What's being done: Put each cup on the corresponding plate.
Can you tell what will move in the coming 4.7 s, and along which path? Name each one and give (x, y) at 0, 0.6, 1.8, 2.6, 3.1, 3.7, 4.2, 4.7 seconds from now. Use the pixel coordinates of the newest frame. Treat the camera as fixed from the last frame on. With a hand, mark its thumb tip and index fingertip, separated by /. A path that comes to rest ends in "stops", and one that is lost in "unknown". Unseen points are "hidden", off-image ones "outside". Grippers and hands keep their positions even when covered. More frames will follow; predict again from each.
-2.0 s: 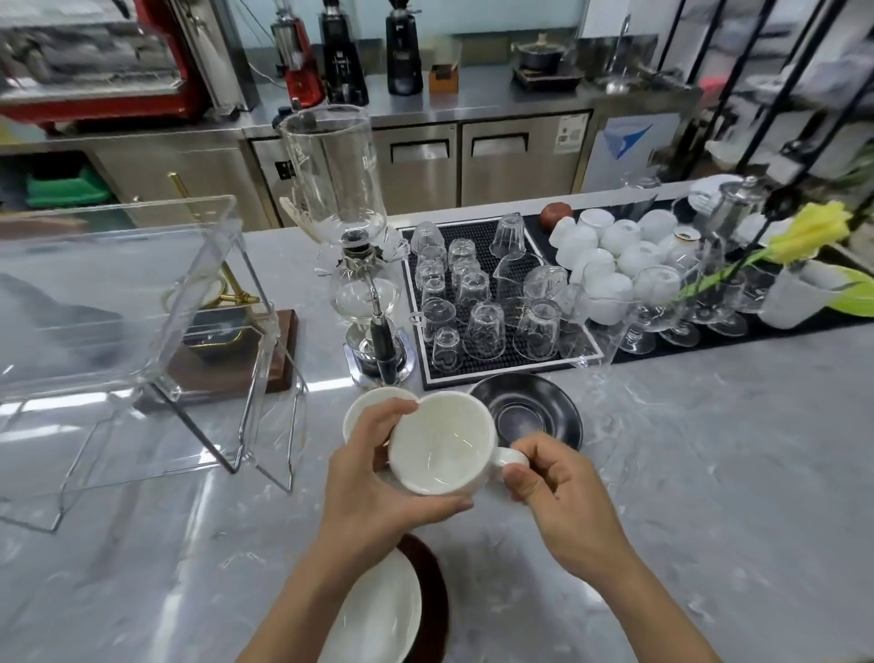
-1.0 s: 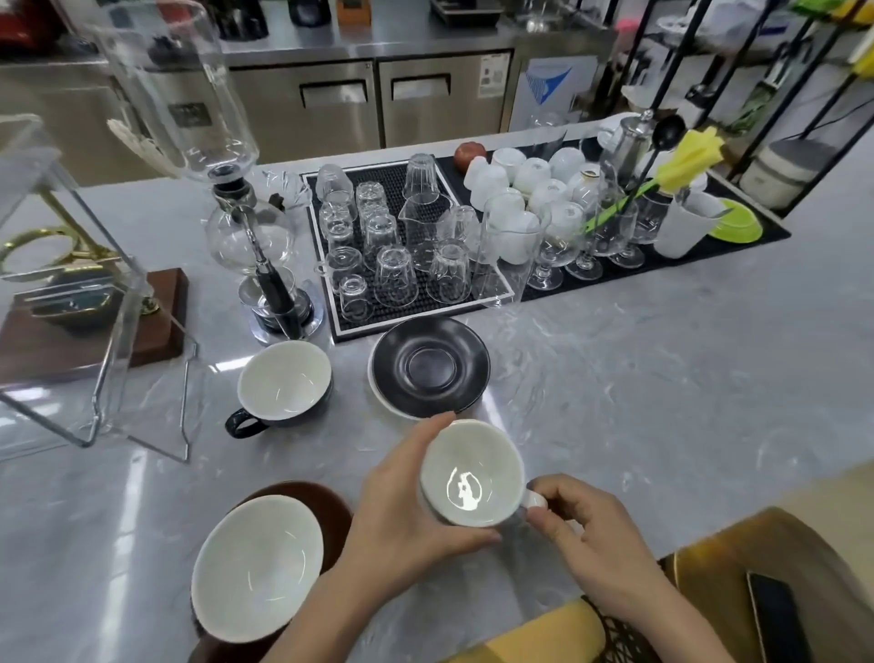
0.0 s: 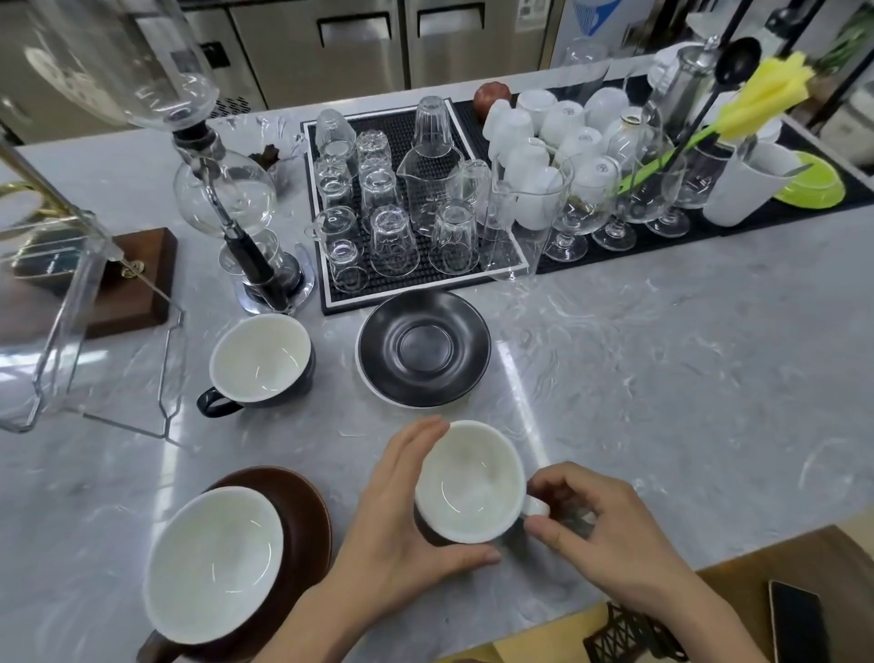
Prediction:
black cup with white inside: (262, 361) (262, 361) (262, 361) (262, 361) (267, 361) (267, 360) (344, 306) (416, 317)
left hand: (505, 558)/(455, 424) (487, 539)/(439, 409) (382, 441)/(310, 349) (280, 399)/(209, 316) (283, 409)/(234, 328) (280, 408)/(245, 333) (350, 364)/(317, 278) (415, 369)/(397, 301)
right hand: (526, 525)/(528, 500) (504, 537)/(501, 428) (429, 443)/(410, 360) (321, 372)/(300, 304) (292, 389)/(250, 294) (292, 392)/(266, 324) (367, 351)/(346, 256) (438, 367)/(426, 268)

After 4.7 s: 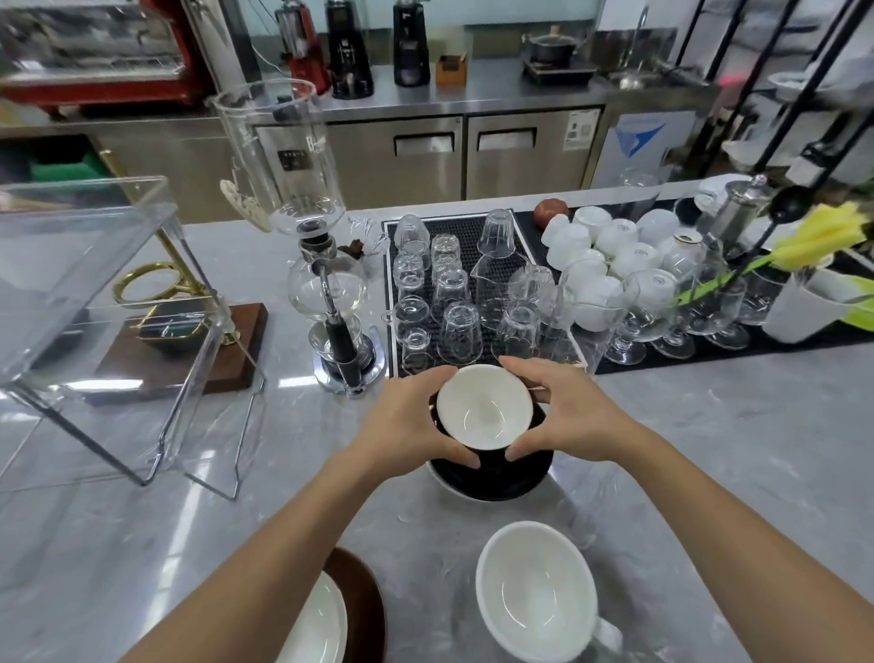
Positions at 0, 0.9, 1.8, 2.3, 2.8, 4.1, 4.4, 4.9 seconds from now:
black cup with white inside: (485, 407) (489, 415) (489, 417) (477, 410) (356, 405) (316, 428) (316, 431) (311, 438)
black saucer: (492, 462) (492, 462) (485, 460) (479, 454) (364, 451) (325, 470) (325, 474) (328, 478)
left hand: (485, 461)/(469, 391) (488, 469)/(474, 385) (427, 415)/(418, 437) (416, 417)/(408, 438) (295, 424)/(296, 448) (268, 426)/(275, 486) (274, 428)/(267, 483) (274, 443)/(271, 486)
right hand: (506, 462)/(496, 362) (508, 467)/(498, 375) (537, 423)/(553, 437) (528, 410)/(553, 435) (412, 391)/(444, 410) (367, 410)/(395, 418) (371, 417)/(395, 421) (365, 417)/(388, 414)

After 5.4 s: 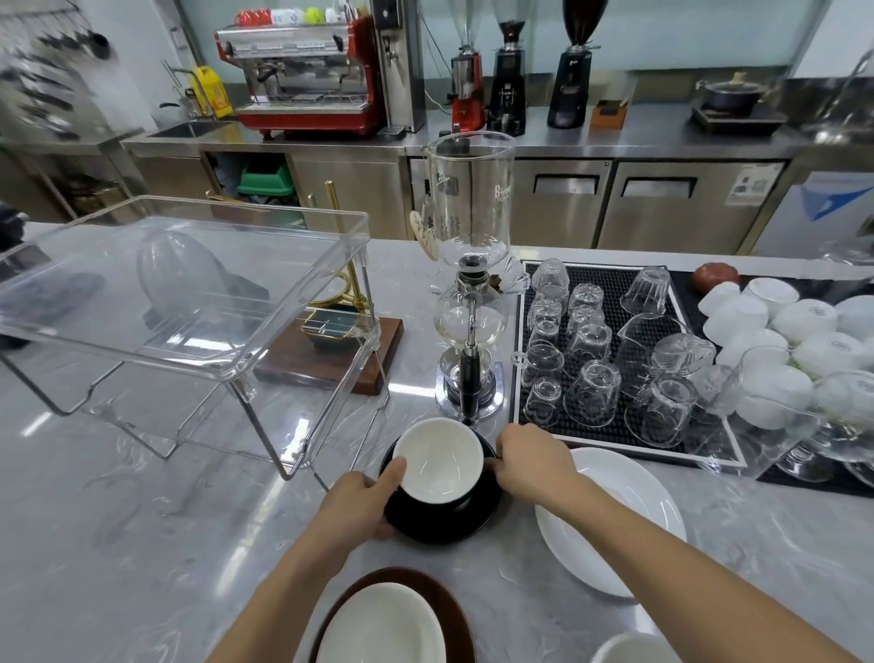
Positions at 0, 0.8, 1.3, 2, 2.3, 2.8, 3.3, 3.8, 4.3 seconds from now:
white cup: (635, 651) (635, 651) (635, 651) (635, 651) outside outside outside (650, 557) (630, 489)
black cup with white inside: (438, 462) (464, 470) stops
black saucer: (441, 509) (469, 514) stops
left hand: (405, 455)/(384, 498) (472, 428)/(469, 452) (559, 468)/(545, 496) (598, 651)/outside outside outside (578, 654)/(620, 648) (575, 523)/(594, 505) (567, 473)/(609, 463)
right hand: (482, 456)/(506, 462) (594, 443)/(607, 465) (680, 497)/(697, 522) outside outside outside outside (708, 627)/(706, 634) (687, 519)/(678, 512)

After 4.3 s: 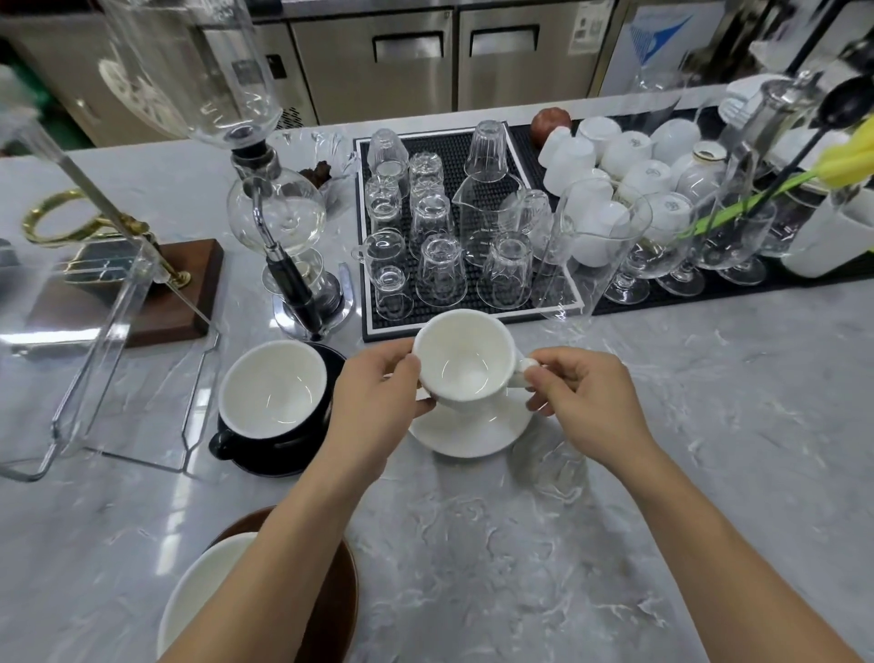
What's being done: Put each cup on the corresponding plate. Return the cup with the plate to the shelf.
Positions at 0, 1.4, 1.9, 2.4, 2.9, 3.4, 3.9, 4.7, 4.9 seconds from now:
white cup: (466, 360) (468, 369) (469, 369) (468, 369) (468, 369) (469, 368) (468, 370) (424, 411) (373, 436)
white saucer: (470, 417) (470, 417) (470, 417) (470, 417) (467, 415) (468, 416) (469, 418) (421, 500) (371, 536)
left hand: (412, 361)/(445, 339) (424, 379)/(421, 353) (426, 377)/(410, 355) (420, 396)/(400, 398) (428, 370)/(420, 393) (432, 376)/(425, 396) (434, 379)/(427, 398) (366, 440)/(349, 434) (311, 475)/(292, 462)
right hand: (530, 369)/(519, 366) (529, 379)/(523, 367) (527, 381)/(523, 366) (523, 359)/(538, 348) (503, 356)/(510, 371) (504, 360)/(514, 381) (505, 362)/(522, 381) (487, 410)/(499, 401) (437, 437)/(456, 413)

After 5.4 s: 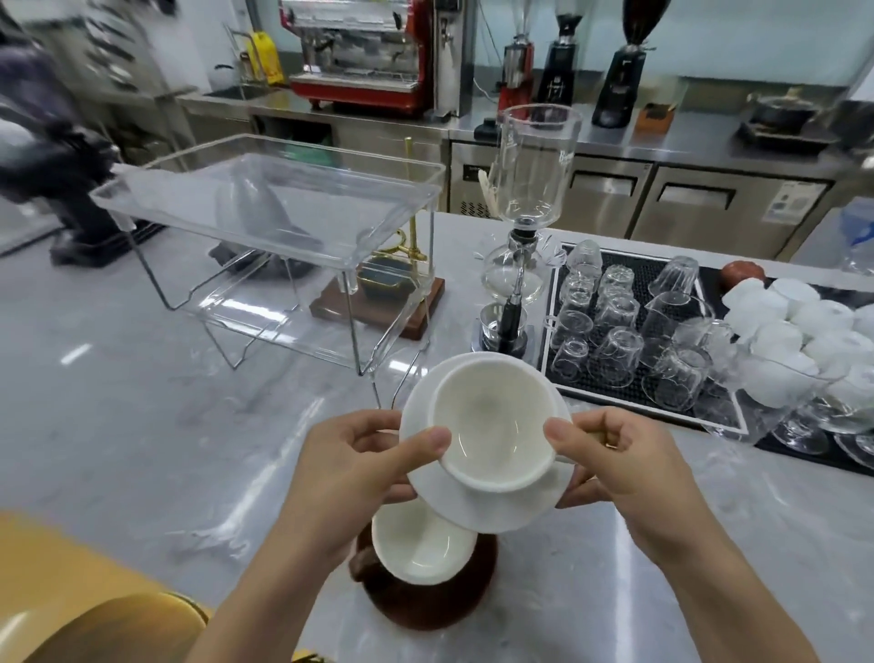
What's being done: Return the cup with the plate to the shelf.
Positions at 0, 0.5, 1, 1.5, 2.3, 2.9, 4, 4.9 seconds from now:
white cup: (494, 424) (383, 422) (241, 400) (195, 343) (274, 253) (292, 256) stops
white saucer: (485, 495) (373, 497) (221, 475) (182, 403) (264, 298) (285, 294) (294, 291) (294, 291)
left hand: (451, 445)/(421, 420) (322, 441)/(312, 416) (154, 420)/(179, 393) (148, 340)/(155, 344) (234, 239)/(247, 269) (261, 236)/(272, 265) (233, 322)/(229, 298) (256, 503)/(285, 432)
right hand: (536, 430)/(549, 429) (425, 430)/(457, 428) (285, 414)/(341, 416) (228, 349)/(268, 360) (296, 247)/(314, 254) (300, 233)/(351, 262) (228, 315)/(273, 277) (236, 481)/(300, 438)

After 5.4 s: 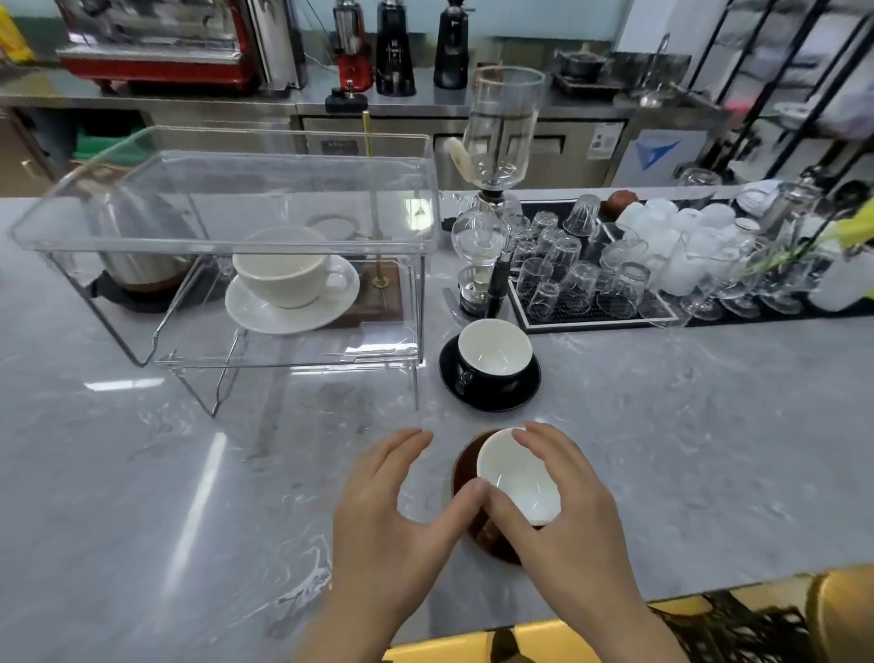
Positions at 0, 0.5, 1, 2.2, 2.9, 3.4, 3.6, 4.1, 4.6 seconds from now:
brown cup with white inside: (519, 477) (519, 477) (519, 477) (528, 474) (520, 459) (478, 417) (422, 369) (121, 47) outside
brown saucer: (486, 519) (486, 519) (486, 519) (532, 518) (525, 525) (449, 323) (350, 232) (86, 204) (68, 60)
left hand: (482, 491)/(441, 436) (494, 475)/(456, 435) (485, 477)/(449, 442) (486, 479)/(471, 480) (470, 467)/(452, 450) (418, 443)/(393, 384) (364, 406)/(341, 339) (69, 118)/(97, 113) outside/(32, 55)
right hand: (482, 491)/(506, 427) (555, 478)/(577, 429) (562, 481)/(581, 446) (560, 483)/(566, 482) (558, 464)/(562, 445) (537, 420)/(543, 359) (504, 370)/(510, 302) (287, 88)/(315, 59) outside/(231, 49)

